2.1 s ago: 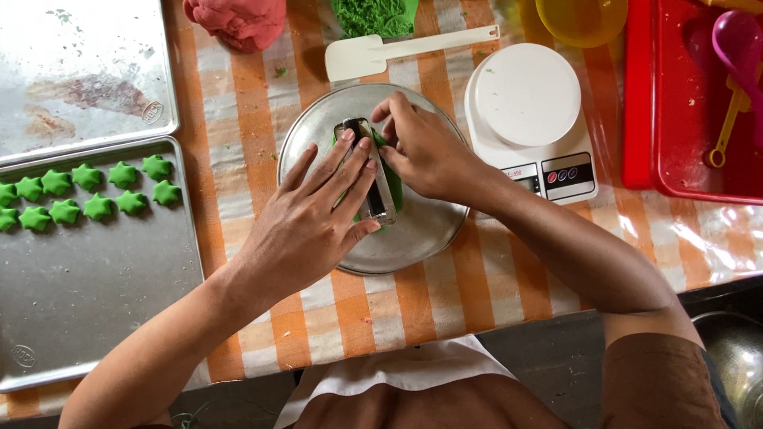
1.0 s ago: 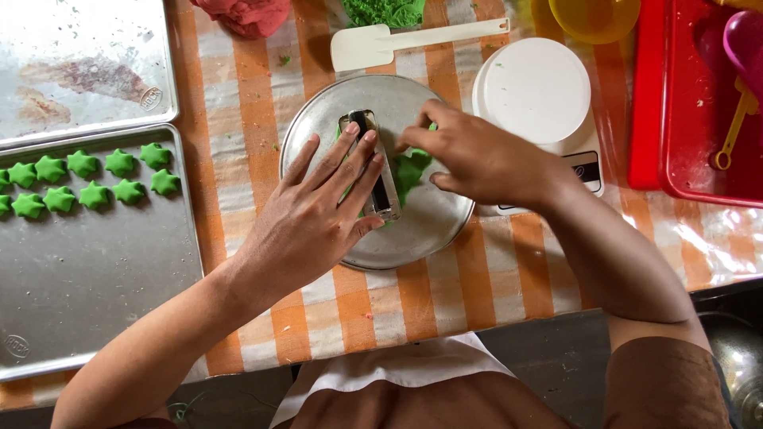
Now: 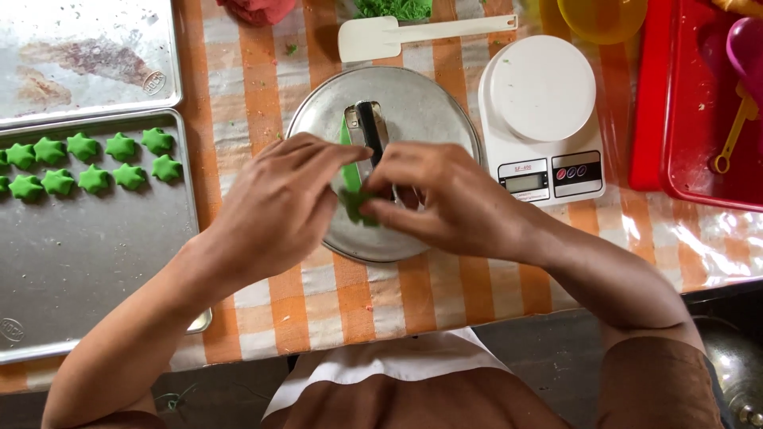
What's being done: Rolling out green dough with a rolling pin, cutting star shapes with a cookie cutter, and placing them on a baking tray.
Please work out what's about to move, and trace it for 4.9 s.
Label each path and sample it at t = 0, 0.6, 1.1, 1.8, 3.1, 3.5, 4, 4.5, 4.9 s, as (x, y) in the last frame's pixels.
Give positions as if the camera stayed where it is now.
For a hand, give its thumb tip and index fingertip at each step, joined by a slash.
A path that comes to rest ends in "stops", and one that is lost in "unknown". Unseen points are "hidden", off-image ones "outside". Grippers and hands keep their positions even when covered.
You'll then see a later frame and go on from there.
green dough scrap: (354, 197) (318, 152) (339, 169) (348, 166) (301, 127) (298, 48) (391, 29) (427, 68) (446, 60)
left hand: (336, 186)/(362, 153) (326, 159)/(316, 139) (346, 197)/(345, 179) (352, 211)/(345, 173) (307, 115)/(307, 106) (295, 30)/(286, 19) (397, 3)/outside (436, 43)/(436, 22) (425, 80)/(424, 15)
right hand: (367, 215)/(362, 204) (367, 186)/(364, 142) (367, 186)/(364, 140) (368, 183)/(365, 141) (366, 185)/(363, 145) (371, 187)/(366, 146) (381, 201)/(371, 151) (413, 123)/(407, 54) (426, 88)/(421, 35)

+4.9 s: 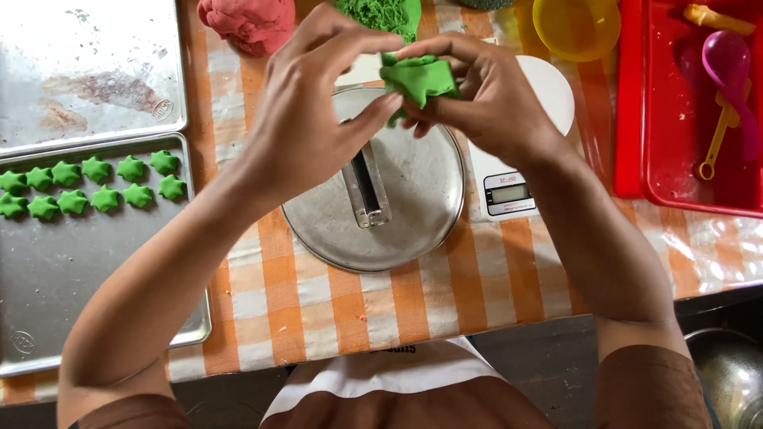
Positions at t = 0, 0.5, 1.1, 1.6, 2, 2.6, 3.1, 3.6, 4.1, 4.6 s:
metal cookie cutter with black handle: (364, 179) (364, 179) (364, 179) (360, 172) (360, 171) (360, 171) (368, 168) (375, 156) (363, 150) (360, 152)
green dough scrap: (418, 81) (428, 86) (433, 90) stops
left hand: (400, 99)/(395, 43) (329, 239)/(311, 172) (325, 238)/(310, 177) (326, 236)/(306, 188) (315, 233)/(314, 176) (317, 232)/(315, 175) (322, 233)/(314, 176) (338, 195)/(326, 156) (346, 200)/(363, 161) (347, 197)/(366, 167)
right hand: (402, 106)/(395, 60) (434, 96)/(423, 57) (339, 188)/(356, 98) (336, 189)/(339, 114) (345, 186)/(339, 114) (346, 185)/(340, 115) (353, 185)/(340, 109) (372, 163)/(340, 100) (359, 152)/(332, 93) (354, 161)/(326, 96)

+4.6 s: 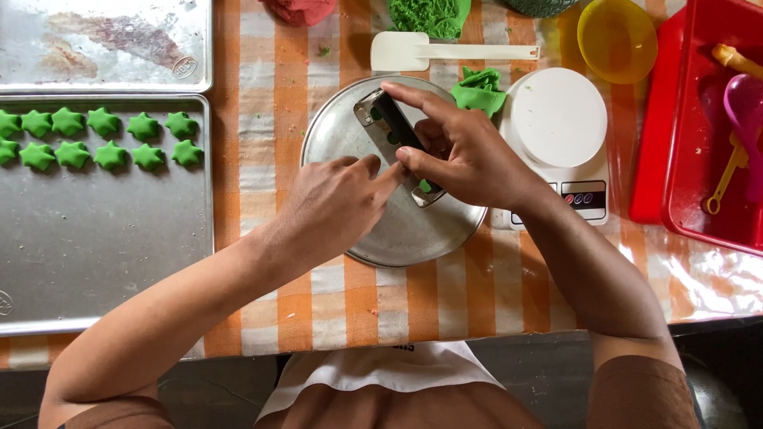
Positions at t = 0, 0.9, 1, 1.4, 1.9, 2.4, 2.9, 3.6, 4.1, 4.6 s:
metal cookie cutter with black handle: (399, 144) (408, 140) (406, 142) (404, 143) (403, 144) (400, 143) (409, 142) (406, 143) (409, 142) (418, 144)
left hand: (379, 189)/(404, 160) (384, 175)/(399, 135) (378, 172)/(396, 132) (376, 170)/(393, 132) (374, 169)/(387, 141) (373, 161)/(386, 138) (365, 153)/(380, 104) (367, 155)/(381, 101) (365, 154)/(382, 105) (362, 157)/(389, 104)
right hand: (401, 152)/(384, 80) (412, 144)/(392, 76) (408, 146)/(386, 79) (405, 149)/(383, 82) (403, 152)/(382, 88) (403, 153)/(383, 86) (410, 147)/(390, 81) (402, 152)/(382, 91) (405, 150)/(386, 91) (412, 152)/(391, 94)

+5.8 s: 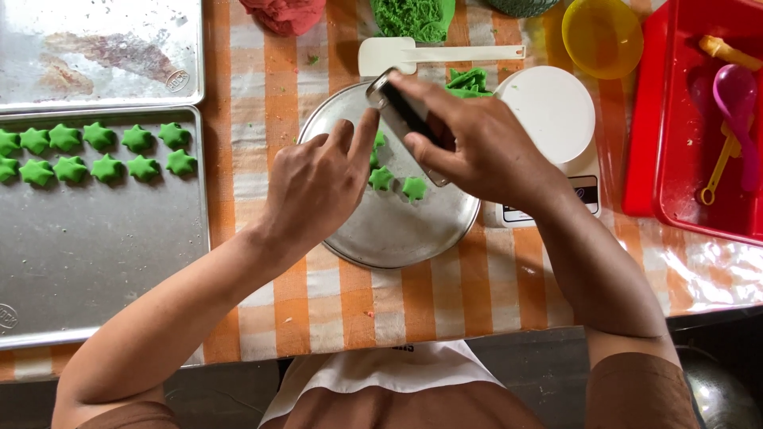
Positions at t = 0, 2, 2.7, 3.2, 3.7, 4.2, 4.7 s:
green dough star: (414, 188) (414, 188) (412, 186) (402, 183) (378, 147) (205, 158) (151, 206)
green dough star: (379, 141) (379, 141) (379, 141) (379, 141) (379, 141) (370, 137) (363, 137)
left hand: (362, 145)/(371, 108) (358, 237)/(320, 159) (357, 230)/(321, 156) (379, 205)/(355, 152) (374, 157)/(379, 146) (213, 178)/(213, 161) (158, 213)/(153, 203)
right hand: (409, 141)/(391, 75) (447, 56)/(451, 48) (421, 199)/(421, 180) (407, 194)/(409, 171) (399, 159)/(406, 130) (372, 142)/(373, 116) (362, 142)/(358, 120)

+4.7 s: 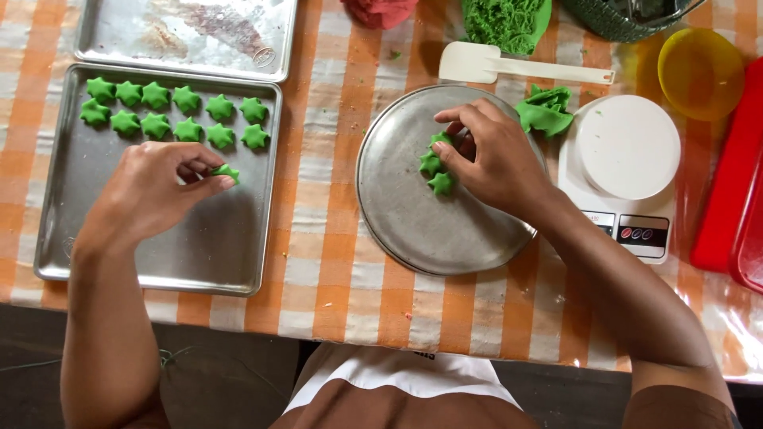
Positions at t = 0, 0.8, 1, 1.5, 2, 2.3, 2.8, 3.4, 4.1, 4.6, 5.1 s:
green dough star: (225, 174) (253, 170) stops
green dough star: (440, 142) (440, 143) (441, 145) (463, 144) (468, 144) (446, 143) (233, 143) (220, 171) stops
green dough star: (430, 163) (430, 163) (430, 163) (430, 163) (430, 163) (430, 163) (430, 163) (430, 163) (435, 167) (435, 150) (201, 154)
left hand: (230, 183)/(226, 171) (252, 168)/(247, 156) (240, 147)/(237, 139) (425, 158)/(431, 144) (470, 163)/(468, 120) (445, 151)/(446, 143) (244, 157)/(231, 141) (219, 158)/(201, 154) (405, 188)/(403, 169) (426, 162)/(426, 153) (200, 162)/(190, 150)
right hand: (437, 146)/(436, 123) (439, 152)/(435, 131) (442, 152)/(438, 138) (469, 148)/(467, 132) (484, 145)/(489, 116) (472, 147)/(467, 128) (429, 158)/(432, 162) (443, 150)/(445, 150) (440, 172)/(442, 156) (447, 156)/(439, 136) (401, 171)/(393, 167)

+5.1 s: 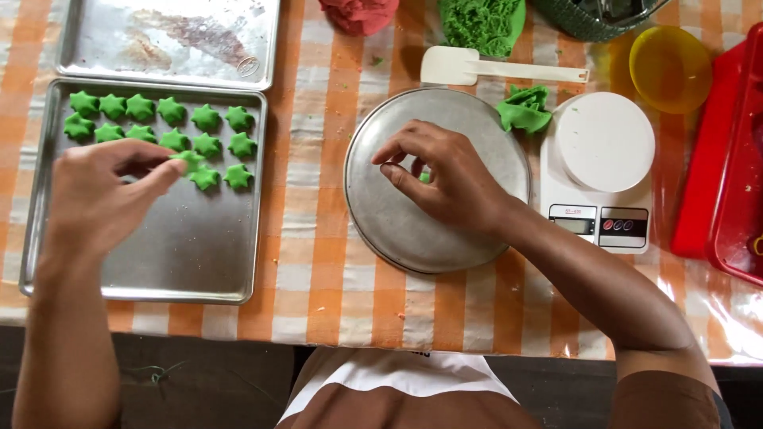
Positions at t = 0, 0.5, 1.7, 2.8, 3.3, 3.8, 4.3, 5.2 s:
green dough star: (187, 162) (175, 176) stops
green dough star: (424, 179) (424, 179) (428, 180) (140, 172) (148, 171) (157, 169) stops
left hand: (186, 170)/(175, 159) (171, 171)/(165, 176) (421, 190)/(421, 164) (142, 171)/(132, 171) (185, 157)/(170, 148) (397, 242)/(388, 175) (388, 255)/(372, 194) (379, 245)/(365, 208)
right hand: (385, 171)/(378, 167) (413, 166)/(405, 164) (439, 186)/(436, 171) (388, 192)/(382, 183) (442, 218)/(441, 177) (450, 230)/(464, 174) (475, 254)/(458, 174) (430, 269)/(438, 195)

